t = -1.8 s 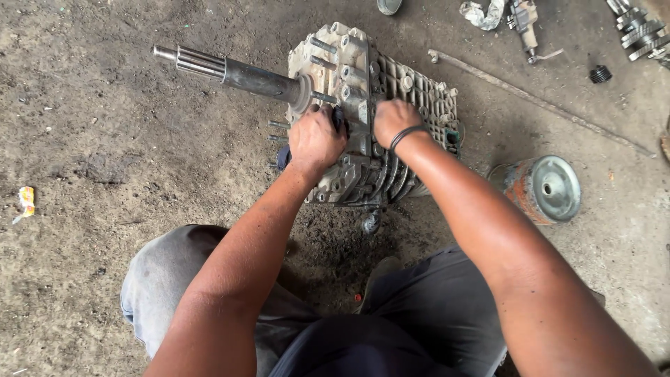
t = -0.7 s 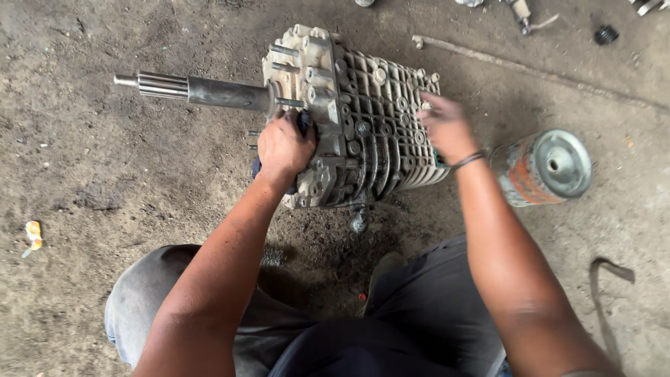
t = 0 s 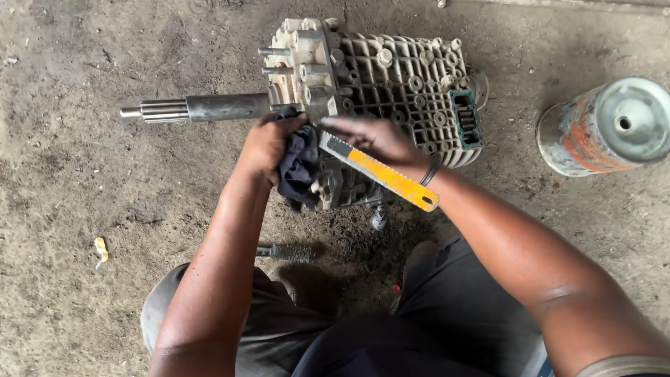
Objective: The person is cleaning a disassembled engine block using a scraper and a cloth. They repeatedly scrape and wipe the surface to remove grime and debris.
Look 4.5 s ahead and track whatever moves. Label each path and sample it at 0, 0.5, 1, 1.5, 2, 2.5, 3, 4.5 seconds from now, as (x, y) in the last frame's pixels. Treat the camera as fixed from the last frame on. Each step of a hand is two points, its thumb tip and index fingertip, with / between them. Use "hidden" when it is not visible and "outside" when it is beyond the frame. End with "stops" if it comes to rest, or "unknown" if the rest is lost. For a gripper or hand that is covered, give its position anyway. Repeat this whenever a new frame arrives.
yellow hacksaw blade scraper: (379, 172) (423, 78) (421, 74) (377, 50) (402, 48) (422, 56) (432, 34) (357, 22)
dark navy cloth: (297, 160) (289, 153) (290, 145) (292, 143) (293, 143) (290, 144) (291, 142) (300, 139)
left hand: (301, 116)/(303, 120) (285, 113)/(275, 119) (311, 122)/(300, 130) (312, 120)/(300, 128) (312, 122)/(300, 127) (310, 121)/(301, 130) (311, 120)/(302, 128) (321, 118)/(306, 120)
right hand: (340, 147)/(327, 125) (403, 76)/(395, 79) (383, 85)/(383, 81) (362, 81)/(376, 78) (380, 71)/(382, 80) (385, 74)/(383, 79) (388, 59)/(386, 66) (370, 67)/(375, 63)

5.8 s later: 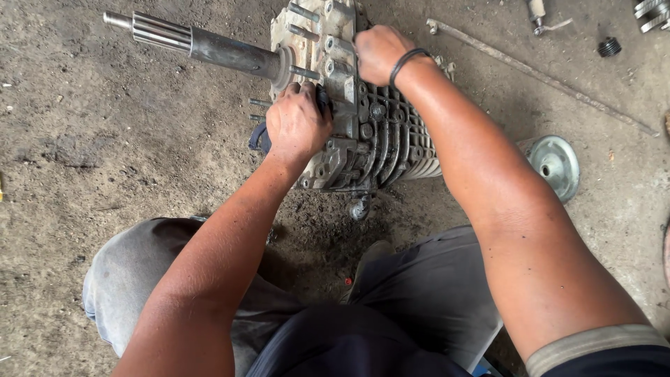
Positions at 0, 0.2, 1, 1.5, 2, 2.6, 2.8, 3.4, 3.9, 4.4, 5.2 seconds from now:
yellow hacksaw blade scraper: (336, 26) (330, 27) (391, 31) (353, 29) (385, 31) (404, 35) (422, 41) (404, 40) (403, 46) (403, 49) (411, 49)
right hand: (375, 61)/(375, 65) (371, 59)/(370, 60) (383, 50)/(386, 53) (382, 62)/(382, 63) (380, 56)/(382, 60) (384, 54)/(383, 55) (400, 45)/(398, 46) (383, 70)/(376, 66) (387, 72)/(379, 67) (380, 79)/(382, 80) (378, 83)/(376, 82)

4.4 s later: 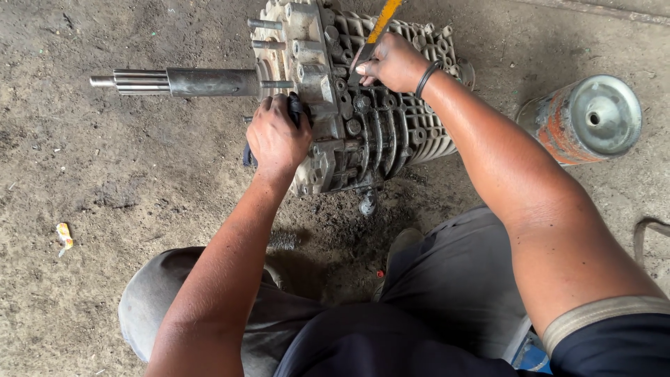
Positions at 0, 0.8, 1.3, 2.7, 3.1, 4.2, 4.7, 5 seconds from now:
yellow hacksaw blade scraper: (377, 31) (384, 29) (386, 38) hidden (463, 34) (460, 24) (442, 48) (427, 49)
dark navy cloth: (277, 126) (277, 129) (276, 128) (265, 104) (277, 152) (227, 55) (209, 23) (275, 53)
left hand: (297, 103)/(286, 112) (295, 105)/(286, 113) (295, 106)/(286, 114) (282, 84)/(268, 86) (274, 115)/(257, 116) (214, 8)/(182, 13) outside (314, 35)/(288, 17)
right hand: (360, 69)/(364, 68) (358, 73)/(356, 73) (357, 75)/(355, 74) (403, 79)/(405, 82) (448, 40)/(450, 37) (426, 79)/(426, 73) (419, 104)/(420, 96) (412, 109)/(412, 99)

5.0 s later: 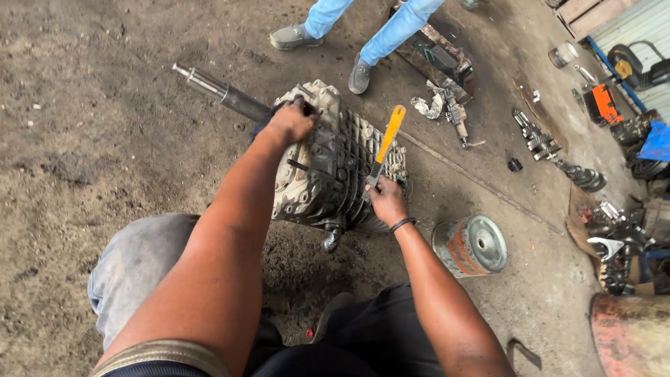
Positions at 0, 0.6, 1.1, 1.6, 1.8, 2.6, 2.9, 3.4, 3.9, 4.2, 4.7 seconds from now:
yellow hacksaw blade scraper: (385, 150) (393, 137) (385, 144) (434, 115) (470, 76) (402, 37) (404, 66) (407, 98) (391, 93) (385, 103) (386, 122)
dark navy cloth: (285, 115) (307, 98) (313, 110) (317, 121) stops
left hand: (315, 116)/(299, 102) (311, 79)/(313, 71) (309, 110)/(301, 106) (250, 21)/(233, 23) (114, 121)/(97, 130) (146, 179)/(133, 181) (110, 150)/(94, 151) (202, 120)/(190, 106) (398, 115)/(391, 105) (393, 114)/(389, 110) (394, 136)/(389, 129)
right hand: (368, 186)/(369, 180) (369, 174)/(369, 169) (366, 176)/(366, 169) (401, 144)/(400, 138) (429, 114)/(427, 109) (377, 77)/(377, 72) (376, 101)/(375, 98) (382, 132)/(379, 129) (371, 137)/(373, 134) (378, 126)/(380, 123) (369, 137)/(369, 140)

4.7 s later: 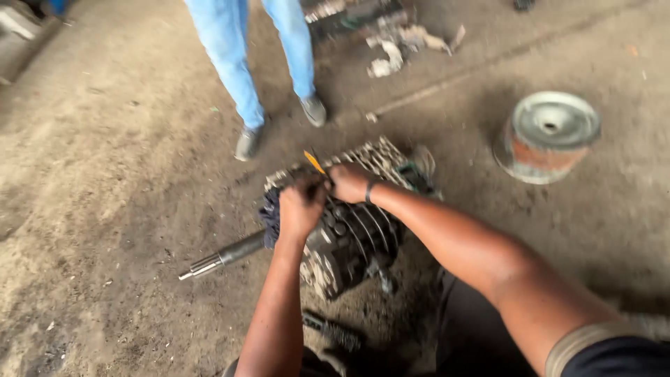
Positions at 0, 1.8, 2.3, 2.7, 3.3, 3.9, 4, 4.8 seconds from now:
yellow hacksaw blade scraper: (319, 170) (359, 154) (347, 142) (345, 148) (340, 168) (337, 171) (337, 171) (337, 164)
left hand: (325, 185)/(318, 182) (186, 335)/(179, 342) (312, 203)/(304, 192) (339, 201)/(338, 194) (342, 211)/(338, 204) (345, 211)/(339, 206) stops
right hand: (326, 185)/(332, 183) (352, 175)/(347, 175) (336, 172)/(334, 169) (332, 166)/(332, 161) (335, 153)/(332, 152) (330, 153)/(326, 157) stops

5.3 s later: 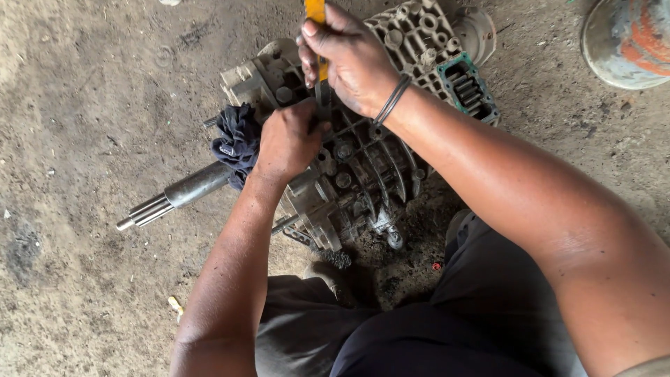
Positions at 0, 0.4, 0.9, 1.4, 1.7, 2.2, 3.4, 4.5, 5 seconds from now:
yellow hacksaw blade scraper: (319, 54) (324, 65) (318, 56) (289, 55) (289, 68) (284, 56) (369, 61) (326, 59) (336, 69)
dark navy cloth: (237, 141) (237, 141) (237, 141) (237, 141) (237, 141) (237, 141) (237, 141) (231, 125) (229, 126)
left hand: (326, 126)/(318, 119) (327, 123)/(318, 118) (320, 114)/(315, 107) (317, 113)/(306, 96) (316, 113)/(308, 98) (318, 108)/(310, 92) (280, 80)/(282, 77) (249, 116)/(215, 98) (253, 119)/(218, 99)
right hand: (310, 29)/(298, 34) (313, 26)/(306, 38) (309, 22)/(297, 30) (278, 67)/(273, 55) (289, 79)/(304, 79) (287, 69)/(301, 70) (349, 79)/(352, 86) (310, 87)/(307, 85) (317, 93)/(316, 90)

